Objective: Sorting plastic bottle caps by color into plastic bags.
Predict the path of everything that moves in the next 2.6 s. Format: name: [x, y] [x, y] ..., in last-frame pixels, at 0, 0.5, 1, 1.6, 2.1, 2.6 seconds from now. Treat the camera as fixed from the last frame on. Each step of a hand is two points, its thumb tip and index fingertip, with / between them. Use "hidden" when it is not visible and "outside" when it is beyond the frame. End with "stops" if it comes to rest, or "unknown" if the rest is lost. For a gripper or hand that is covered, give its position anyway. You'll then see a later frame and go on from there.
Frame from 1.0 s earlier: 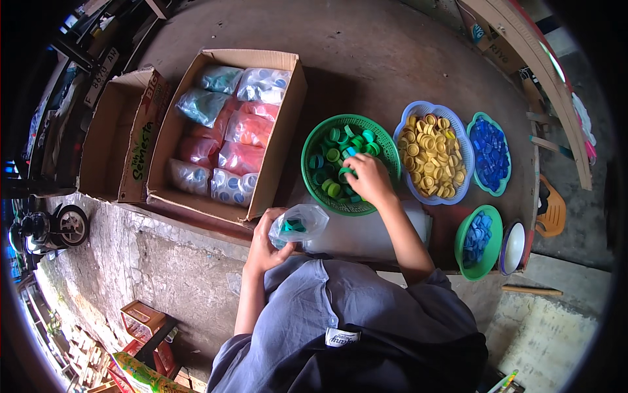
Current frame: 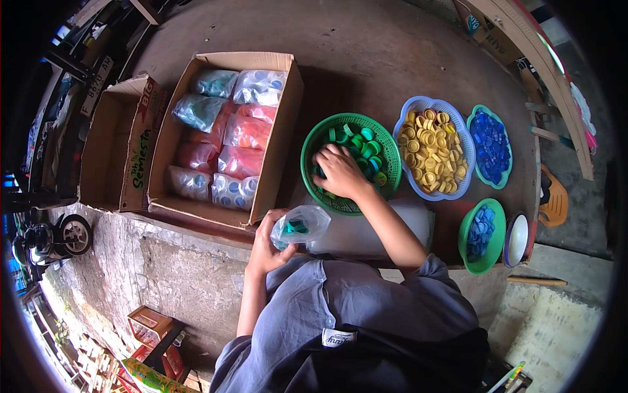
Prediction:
teal-green bottle caps: hidden [353, 175] [372, 173] hidden hidden [300, 226]
turquoise bottle cap: hidden hidden hidden hidden [333, 162] [375, 164]
right hand: [316, 174]/[318, 159] [349, 182]/[352, 169] [378, 156]/[369, 159] [333, 155]/[338, 154] [344, 157]/[340, 164] [313, 231]/[310, 223]

